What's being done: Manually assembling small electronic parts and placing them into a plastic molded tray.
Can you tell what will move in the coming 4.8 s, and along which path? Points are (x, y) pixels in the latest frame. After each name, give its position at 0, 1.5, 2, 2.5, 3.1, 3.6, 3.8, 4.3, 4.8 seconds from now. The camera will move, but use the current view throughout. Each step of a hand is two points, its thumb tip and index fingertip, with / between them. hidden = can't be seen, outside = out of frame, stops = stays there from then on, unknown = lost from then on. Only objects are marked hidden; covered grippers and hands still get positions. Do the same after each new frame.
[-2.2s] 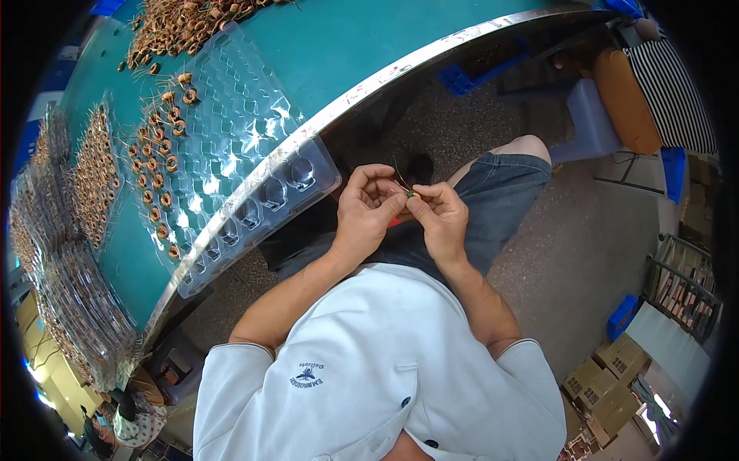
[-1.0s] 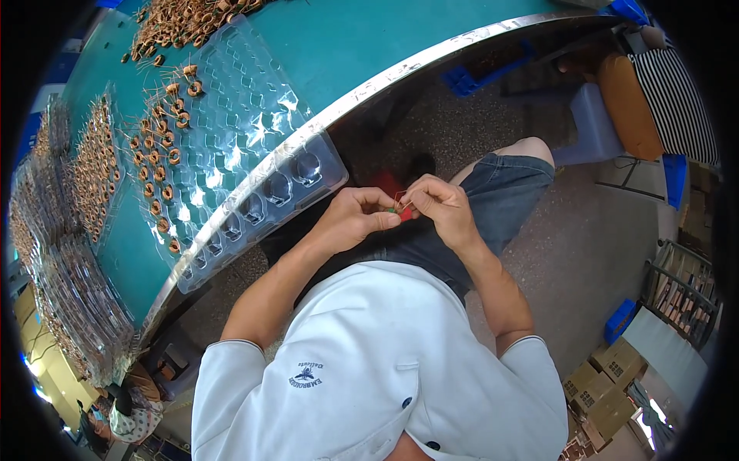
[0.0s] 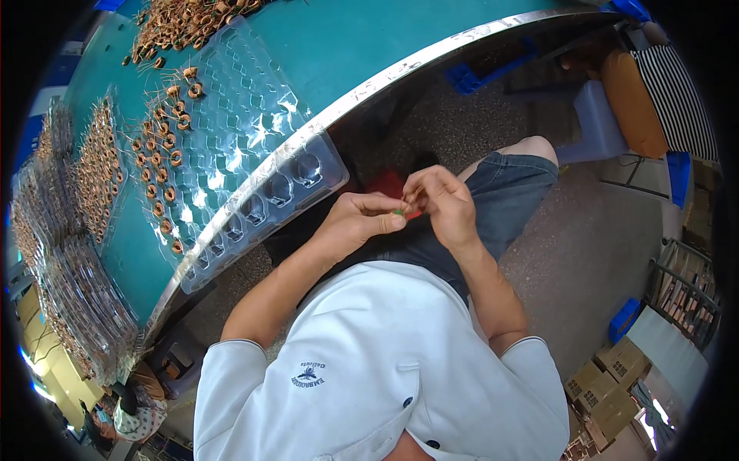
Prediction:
copper wire toroid coil: (401, 212) (411, 202) (432, 224) (212, 110) (203, 107) stops
copper wire toroid coil: hidden hidden hidden hidden hidden outside (416, 140) (411, 200) (420, 193)
left hand: (404, 220)/(407, 208) (392, 203)/(401, 193) (397, 208)/(407, 198) (329, 197)/(346, 191) (330, 197)/(341, 189) (358, 202)/(362, 192) (368, 188)/(365, 163) (404, 213)/(396, 202) (402, 201)/(407, 195)
right hand: (426, 177)/(414, 186) (415, 197)/(410, 190) (431, 226)/(430, 213) (207, 96)/(214, 81) (298, 6)/outside outside (410, 141)/(411, 123) (413, 199)/(410, 186) (421, 189)/(416, 186)

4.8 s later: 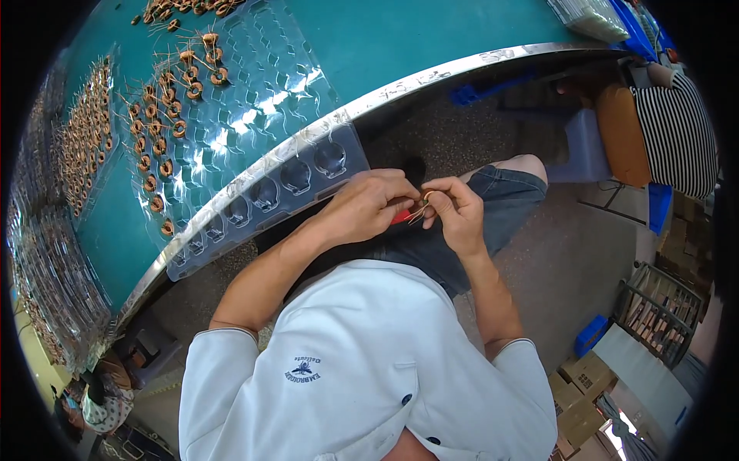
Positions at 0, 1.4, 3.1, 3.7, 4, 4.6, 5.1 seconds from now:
copper wire toroid coil: (428, 197) (419, 200) (396, 203) (401, 211) (391, 198) (400, 205) (218, 100)
left hand: (412, 203)/(416, 198) (404, 200)/(402, 194) (404, 211)/(403, 205) (407, 217)/(406, 214) (400, 200)/(399, 193) (403, 217)/(399, 206) (351, 204)/(349, 170)
right hand: (429, 194)/(423, 190) (410, 208)/(417, 192) (406, 197)/(401, 183) (417, 177)/(412, 182) (408, 193)/(404, 189) (406, 200)/(411, 205) (205, 83)/(220, 83)

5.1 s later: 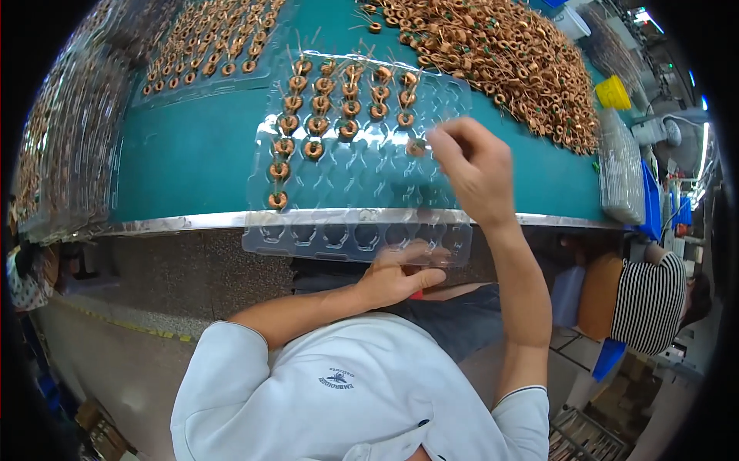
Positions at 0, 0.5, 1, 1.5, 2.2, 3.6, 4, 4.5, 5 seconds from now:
copper wire toroid coil: (416, 148) (375, 130) stops
copper wire toroid coil: hidden (531, 122) (554, 143) (530, 256) (477, 293) (459, 298) (469, 297) (447, 295) (449, 302)
left hand: (440, 279)/(444, 253) (438, 268)/(441, 256) (441, 278)/(448, 267) (479, 278)/(482, 257) (472, 290)/(467, 287) (467, 295)/(464, 290) (472, 293)/(461, 271) (463, 306)/(460, 300) (460, 310)/(454, 311)
right hand: (433, 135)/(435, 142) (521, 125)/(533, 117) (553, 144)/(555, 139) (539, 258)/(535, 246) (480, 297)/(485, 288) (460, 301)/(465, 293) (470, 297)/(475, 292) (467, 295)/(466, 289) (471, 296)/(469, 298)

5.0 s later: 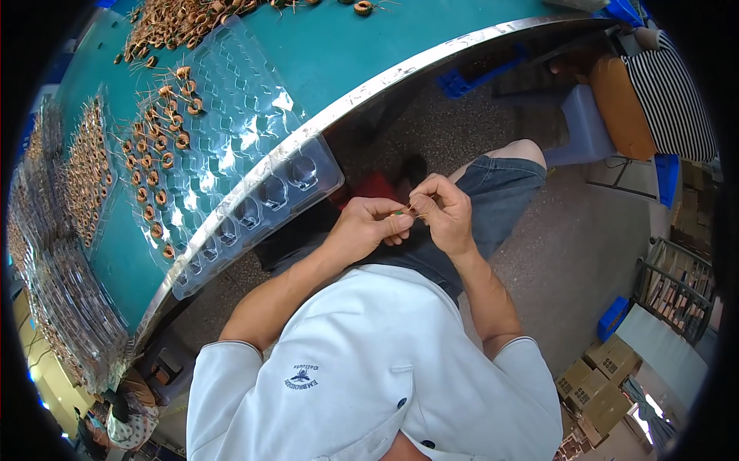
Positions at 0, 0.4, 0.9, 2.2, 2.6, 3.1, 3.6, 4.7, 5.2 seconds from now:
copper wire toroid coil: (402, 213) (395, 196) (317, 126) (197, 124) stops
copper wire toroid coil: (364, 8) (364, 8) (364, 8) (400, 177) (402, 198) (417, 178) (412, 185) (407, 197) (423, 194)
left hand: (412, 219)/(412, 220) (401, 199)/(410, 193) (366, 214)/(371, 175) (371, 186)/(378, 177) (379, 186)/(386, 188) (385, 180)/(381, 157) (387, 192)/(396, 194) (393, 199)/(392, 193) (411, 198)/(407, 184)
right hand: (413, 195)/(415, 198) (409, 195)/(407, 193) (318, 104)/(319, 112) (391, 176)/(382, 166) (401, 203)/(393, 186) (412, 183)/(410, 168) (410, 189)/(409, 175) (406, 202)/(406, 186) (416, 196)/(420, 187)

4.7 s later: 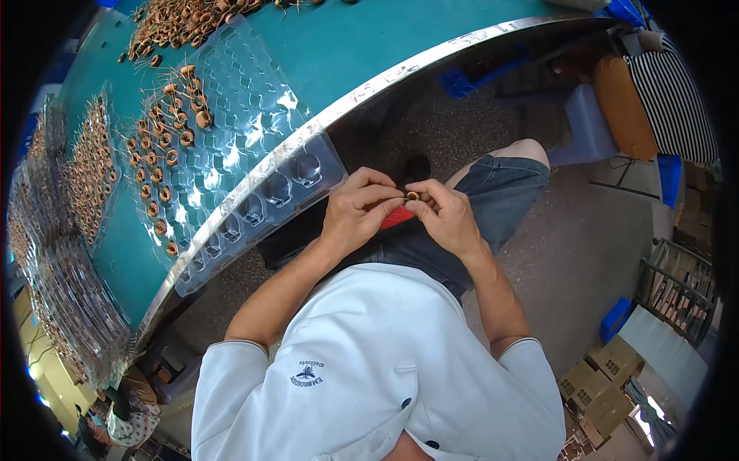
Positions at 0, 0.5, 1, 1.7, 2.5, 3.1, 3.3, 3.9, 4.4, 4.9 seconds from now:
copper wire toroid coil: (412, 196) (427, 193) (402, 219) (389, 207) (179, 180) stops
copper wire toroid coil: outside outside outside outside outside outside outside (418, 186) (417, 194) (434, 180)
left hand: (398, 198)/(397, 192) (415, 198)/(412, 184) (410, 229)/(410, 220) (392, 212)/(399, 207) (305, 218)/(305, 204) (322, 219)/(323, 201) (350, 212)/(358, 192) (394, 190)/(404, 192) (395, 178)/(400, 180) (405, 191)/(402, 167)
right hand: (411, 201)/(411, 185) (421, 196)/(425, 186) (407, 197)/(401, 190) (399, 203)/(399, 207) (179, 127)/(185, 120) outside outside (412, 192)/(410, 174) (412, 197)/(413, 185) (436, 177)/(428, 172)

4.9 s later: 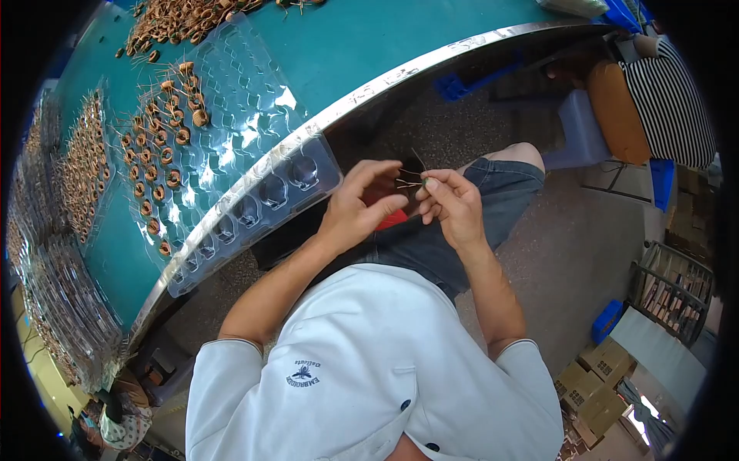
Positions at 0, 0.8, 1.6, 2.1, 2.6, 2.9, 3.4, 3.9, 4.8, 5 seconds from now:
copper wire toroid coil: (428, 183) (409, 202) (406, 210) (401, 216) (409, 201) (388, 188) (196, 150) (191, 159) stops
copper wire toroid coil: outside outside outside outside outside outside outside outside (414, 193) (408, 206)
left hand: (401, 194)/(398, 170) (394, 206)/(394, 197) (408, 208)/(411, 199) (408, 228)/(402, 213) (406, 210)/(408, 206) (383, 197)/(385, 186) (354, 209)/(365, 185) (345, 215)/(356, 195) (383, 187)/(393, 185) (385, 195)/(390, 199)
right hand: (432, 181)/(424, 175) (406, 207)/(409, 196) (407, 216)/(414, 200) (407, 199)/(407, 195) (425, 192)/(431, 172) (389, 180)/(399, 148) (173, 142)/(171, 110) outside (415, 188)/(405, 182) (401, 213)/(401, 201)

